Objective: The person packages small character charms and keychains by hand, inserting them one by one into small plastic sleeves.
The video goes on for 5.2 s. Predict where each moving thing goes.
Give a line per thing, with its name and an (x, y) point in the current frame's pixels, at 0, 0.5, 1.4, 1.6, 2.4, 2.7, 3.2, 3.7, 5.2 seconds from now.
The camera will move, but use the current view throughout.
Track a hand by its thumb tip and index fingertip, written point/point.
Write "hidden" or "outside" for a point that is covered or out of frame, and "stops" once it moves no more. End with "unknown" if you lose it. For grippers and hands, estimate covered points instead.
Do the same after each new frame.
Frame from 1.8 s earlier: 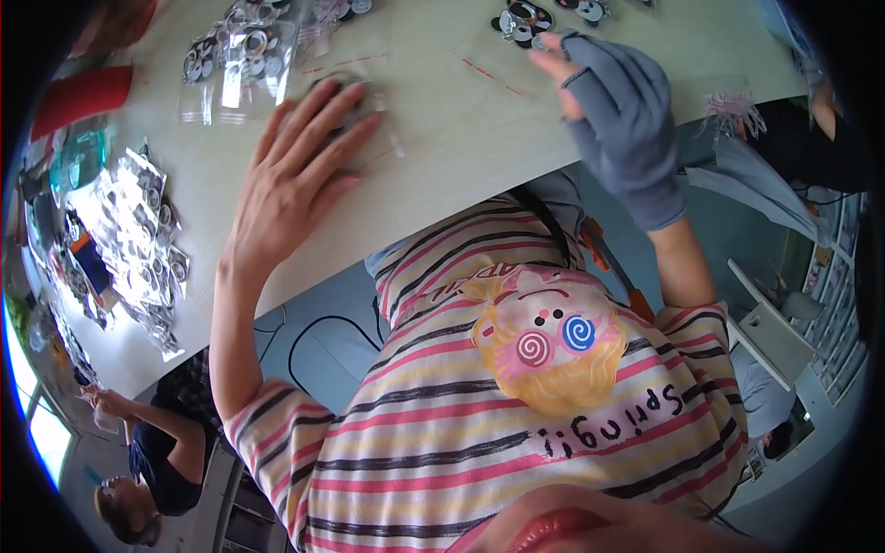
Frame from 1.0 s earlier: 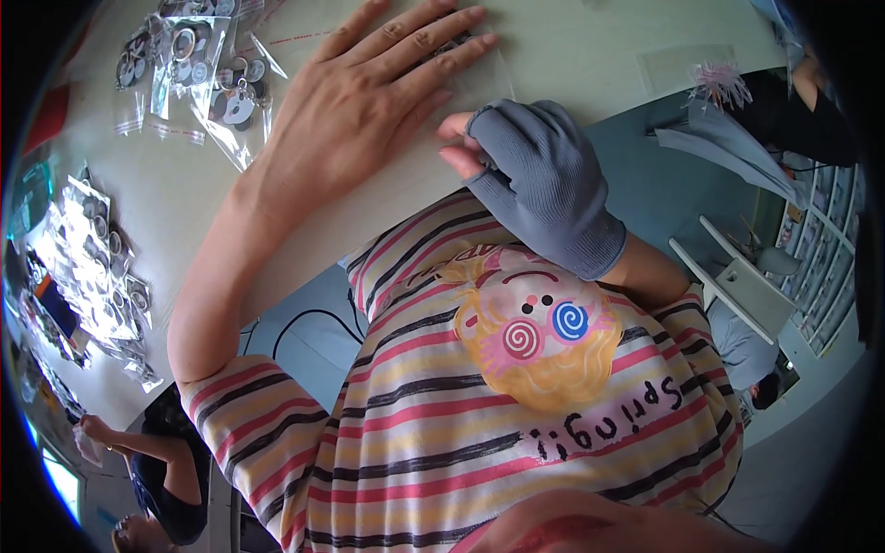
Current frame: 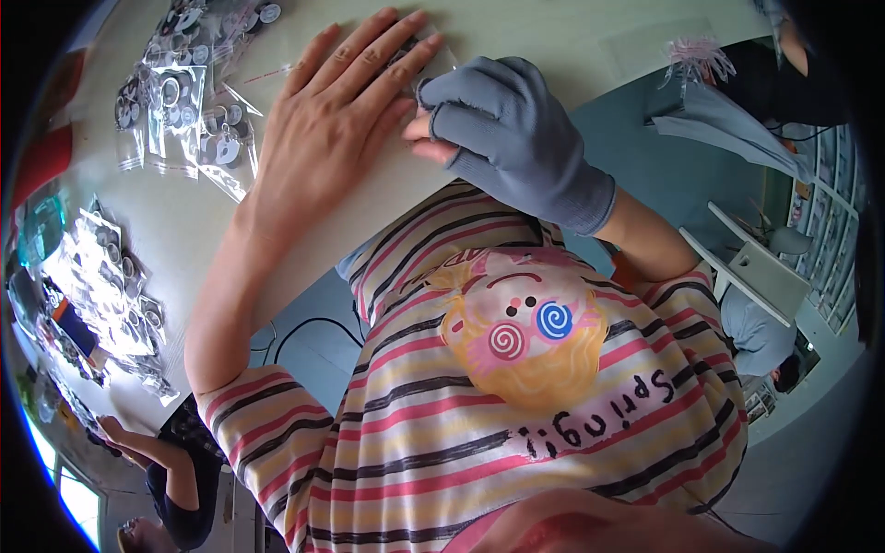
panda keychain in clear sleeve: (412, 62) (398, 67) (386, 95) (390, 91) (428, 122) (429, 115) (429, 122) (434, 122) hidden
panda keychain in clear sleeve: (221, 135) (221, 135) (221, 135) (221, 135) (221, 135) (221, 135) (221, 135) (221, 135) (340, 107)
left hand: (396, 99)/(438, 39) (392, 107)/(434, 43) (385, 148)/(409, 81) (402, 205)/(413, 148) (453, 214)/(415, 166) (441, 193)/(416, 172) (418, 175)/(362, 159) (414, 169)/(389, 147) (352, 150)/(355, 70)
right hand: (425, 151)/(415, 125) (409, 157)/(417, 137) (641, 59)/(643, 52) (605, 111)/(613, 92) (487, 156)/(476, 138) (481, 151)/(483, 128) (479, 115)/(483, 103) (479, 112)/(485, 99) (398, 171)/(366, 155)

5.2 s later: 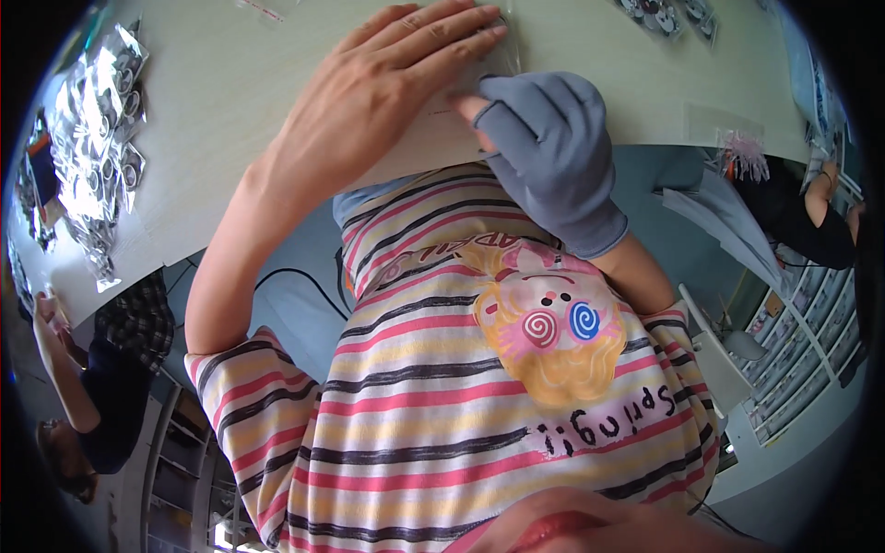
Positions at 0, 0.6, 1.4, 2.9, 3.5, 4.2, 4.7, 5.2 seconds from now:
panda keychain in clear sleeve: (477, 41) (494, 54) (453, 95) (497, 100) (555, 40) (614, 9) stops
left hand: (461, 86)/(496, 21) (450, 80)/(515, 37) (427, 181)/(440, 151) (476, 198)/(507, 147) (462, 194)/(485, 149) (490, 94)/(556, 63) (492, 145)/(536, 75) (478, 187)/(538, 81)
right hand: (476, 130)/(462, 99) (458, 124)/(475, 105) (622, 178)/(633, 170) (532, 125)/(548, 111) (556, 121)/(566, 49) (585, 143)/(569, 115) (520, 154)/(515, 132) (515, 154)/(521, 140)

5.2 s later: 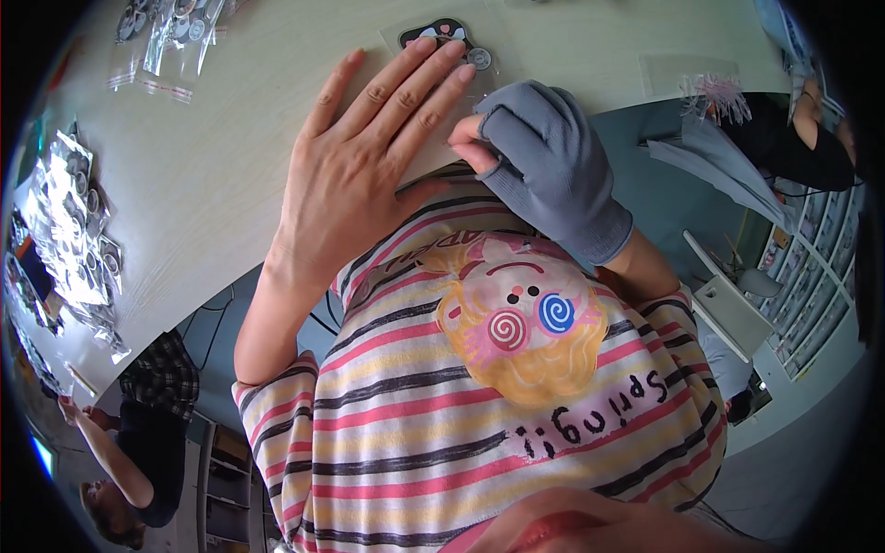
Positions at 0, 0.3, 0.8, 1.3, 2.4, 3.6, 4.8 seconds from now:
panda keychain in clear sleeve: (442, 50) (441, 50) (420, 73) (439, 90) (445, 85) (445, 85) hidden
left hand: (436, 191)/(467, 69) (430, 187)/(466, 68) (389, 169)/(448, 105) (427, 173)/(437, 163) (411, 134)/(376, 85) (450, 190)/(476, 121) (408, 107)/(458, 43)
right hand: (464, 150)/(465, 136) (464, 146)/(461, 132) (679, 97)/(677, 94) (533, 145)/(517, 138) (503, 87)/(510, 76) (486, 145)/(461, 72) (434, 146)/(431, 119)

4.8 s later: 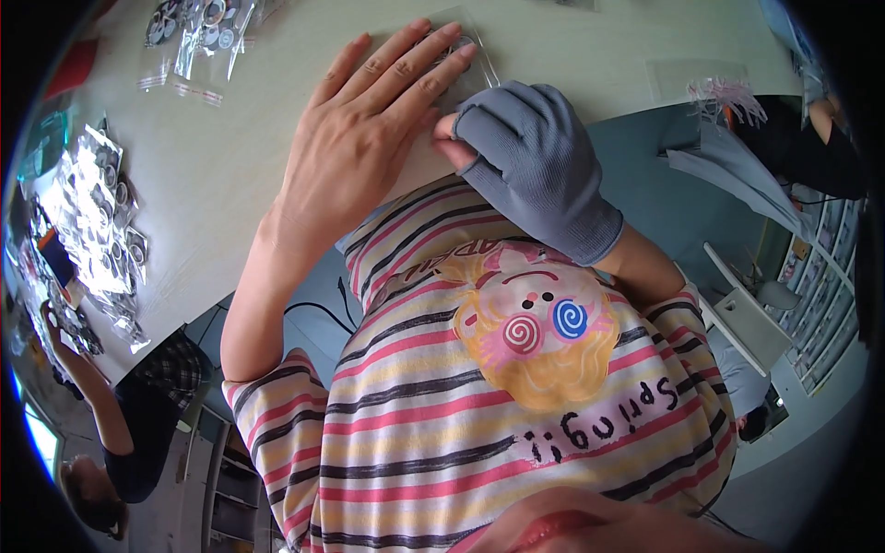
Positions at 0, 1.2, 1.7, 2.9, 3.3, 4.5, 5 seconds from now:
panda keychain in clear sleeve: (442, 62) (443, 100) (450, 93) (436, 89) (437, 87) (460, 100) (496, 10)
left hand: (423, 114)/(468, 51) (431, 189)/(438, 170) (423, 145)/(411, 116) (396, 160)/(395, 116) (464, 178)/(475, 124) (446, 185)/(482, 119) (437, 183)/(482, 126)
right hand: (449, 151)/(445, 125) (608, 151)/(617, 141) (496, 127)/(505, 108) (482, 95)/(509, 89) (496, 102)/(510, 82) (493, 110)/(522, 102) (518, 70)/(507, 18)

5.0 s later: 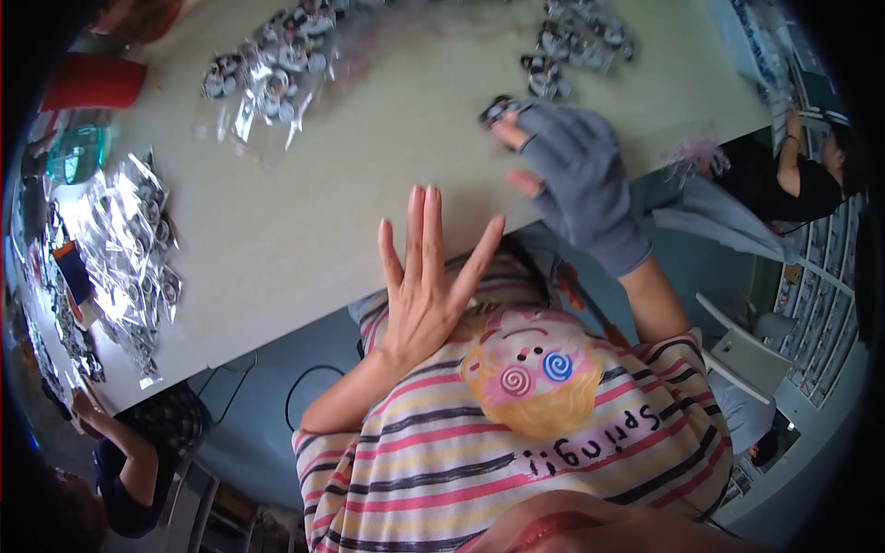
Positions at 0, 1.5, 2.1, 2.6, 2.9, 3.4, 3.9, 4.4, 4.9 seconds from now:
panda keychain in clear sleeve: (505, 116) (558, 90) (558, 90) (558, 90) (558, 90) hidden hidden hidden hidden
panda keychain in clear sleeve: hidden (428, 152) (426, 149) (444, 162) (422, 171) (464, 196) (460, 189) stops
left hand: (451, 261)/(490, 212) (433, 201)/(458, 139) unknown
right hand: (520, 163)/(512, 119) (457, 225)/(464, 213) (455, 217)/(455, 200) (654, 165)/(651, 161) (675, 153)/(684, 149) (514, 234)/(491, 219) (490, 202)/(499, 189) (488, 190)/(504, 182) (495, 196)/(497, 179)

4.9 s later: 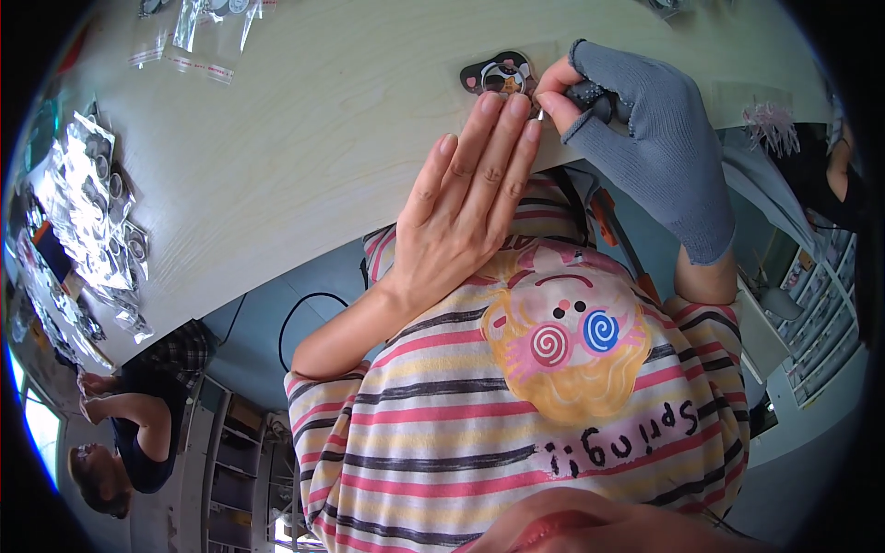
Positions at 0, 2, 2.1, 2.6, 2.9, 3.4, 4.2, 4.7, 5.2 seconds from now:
panda keychain in clear sleeve: (501, 86) outside outside outside hidden hidden hidden hidden hidden
panda keychain in clear sleeve: hidden (454, 54) (456, 53) (418, 70) (437, 85) (481, 104) (476, 104) (477, 105) (484, 105)
left hand: (494, 176)/(521, 114) (468, 106)/(491, 19) (472, 105)/(487, 19) (450, 182)/(461, 115) (441, 182)/(452, 159) (463, 167)/(457, 151) (432, 151)/(431, 123) (522, 209)/(533, 183) (516, 206)/(512, 143)
right hand: (549, 100)/(551, 79) (482, 142)/(494, 130) (481, 142)/(497, 132) (734, 115)/(738, 119) (702, 139)/(714, 140) (535, 152)/(540, 131) (532, 116)/(553, 91) (528, 109)/(552, 93) (534, 115)/(555, 104)

